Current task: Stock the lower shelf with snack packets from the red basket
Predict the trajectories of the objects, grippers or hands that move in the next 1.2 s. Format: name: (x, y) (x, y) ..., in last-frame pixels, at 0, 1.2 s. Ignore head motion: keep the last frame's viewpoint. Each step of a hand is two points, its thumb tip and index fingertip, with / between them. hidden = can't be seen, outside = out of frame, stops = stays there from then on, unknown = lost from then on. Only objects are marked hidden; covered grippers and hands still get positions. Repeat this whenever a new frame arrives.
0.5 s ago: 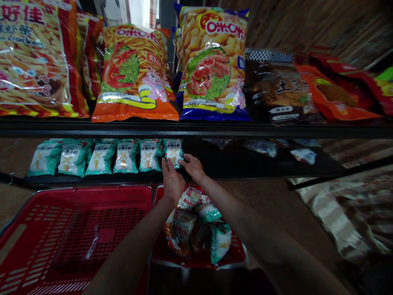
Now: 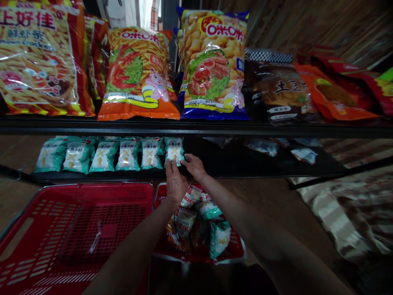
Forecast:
left hand: (181, 177)/(174, 160) (187, 195)/(195, 189)
right hand: (181, 161)/(182, 156) (195, 171)/(190, 168)

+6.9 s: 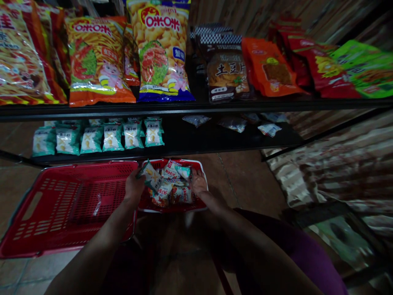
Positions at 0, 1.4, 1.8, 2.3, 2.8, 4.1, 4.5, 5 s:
teal and white snack packet: hidden (175, 166) (181, 170) (179, 170) (184, 170) (191, 167) (189, 167) (187, 171)
right hand: (185, 178)/(186, 173) (189, 161)/(192, 160) (190, 159)/(194, 156) (191, 157)/(192, 157) (191, 157)/(194, 158) (198, 150)/(199, 152) (196, 149)/(198, 151) (194, 148)/(196, 153)

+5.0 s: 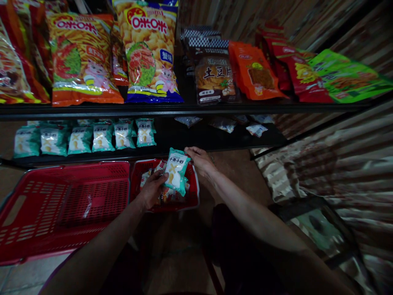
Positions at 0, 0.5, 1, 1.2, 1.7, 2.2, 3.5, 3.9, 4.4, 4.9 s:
teal and white snack packet: (176, 171) (170, 163) (173, 161) (172, 162) (170, 162) (161, 163) (171, 182) (175, 176) (179, 168) (180, 167)
left hand: (170, 174)/(168, 172) (167, 169)/(165, 168) (168, 169)/(163, 166) (168, 169)/(164, 163) (166, 165)/(165, 162) (160, 161)/(163, 160) (169, 170)/(175, 170) (171, 173)/(175, 169) (169, 174)/(170, 170) (168, 172)/(168, 167)
right hand: (184, 149)/(186, 153) (174, 165)/(176, 160) (177, 170)/(178, 157) (177, 171)/(178, 157) (176, 175)/(172, 158) (175, 182)/(161, 171) (176, 162)/(176, 160) (182, 154)/(184, 157) (188, 150)/(190, 152) (189, 148)/(193, 151)

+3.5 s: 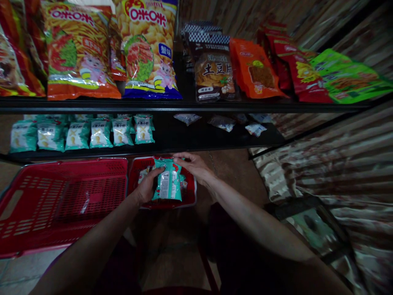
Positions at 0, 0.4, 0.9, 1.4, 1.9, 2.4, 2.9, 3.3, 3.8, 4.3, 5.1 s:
teal and white snack packet: (168, 179) (172, 173) (177, 166) (178, 164) (169, 156) (170, 155) (171, 157) (169, 155) (167, 154) (164, 157) (162, 154)
left hand: (166, 167)/(173, 167) (168, 170)/(172, 166) (167, 171)/(168, 167) (165, 170)/(166, 164) (160, 163)/(159, 159) (164, 165)/(162, 159) (167, 170)/(164, 158) (167, 167)/(165, 159) (165, 166)/(161, 159) (162, 159)/(163, 157) (162, 158)/(161, 158)
right hand: (173, 159)/(174, 158) (180, 152)/(181, 155) (186, 147)/(187, 150) (187, 146)/(191, 149) (179, 149)/(180, 149) (174, 156)/(176, 150) (176, 155)/(177, 150) (176, 153)/(178, 148) (174, 162)/(176, 151) (172, 167)/(171, 155) (167, 173)/(166, 158)

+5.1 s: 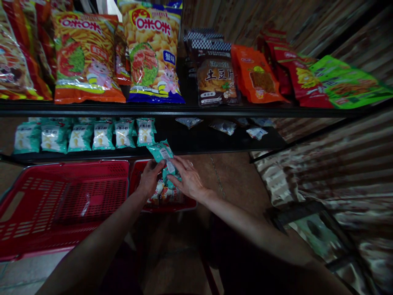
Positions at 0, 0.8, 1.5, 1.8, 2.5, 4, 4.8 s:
teal and white snack packet: (164, 157) (175, 155) (166, 163) (166, 163) (166, 164) (172, 175) (170, 190)
left hand: (164, 161)/(162, 160) (161, 160)/(159, 159) (153, 156)/(149, 160) (154, 156)/(151, 157) (152, 154)/(152, 157) (165, 189)/(164, 177) (165, 174)/(163, 174)
right hand: (169, 176)/(168, 161) (184, 159)/(182, 158) (176, 167)/(175, 167) (177, 164)/(176, 166) (178, 167)/(178, 170) (181, 158)/(185, 159) (175, 168)/(176, 169)

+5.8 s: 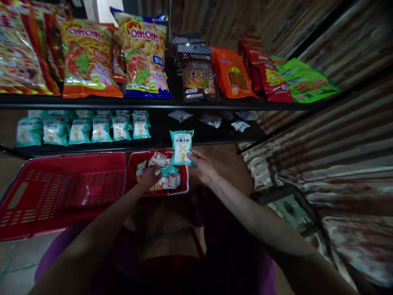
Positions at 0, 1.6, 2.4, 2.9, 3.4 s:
left hand: (163, 174)/(162, 168) (157, 172)/(153, 172) unknown
right hand: (187, 154)/(190, 151) (193, 149)/(195, 147) (188, 149)/(190, 147) (190, 150)/(191, 147) (192, 150)/(193, 147)

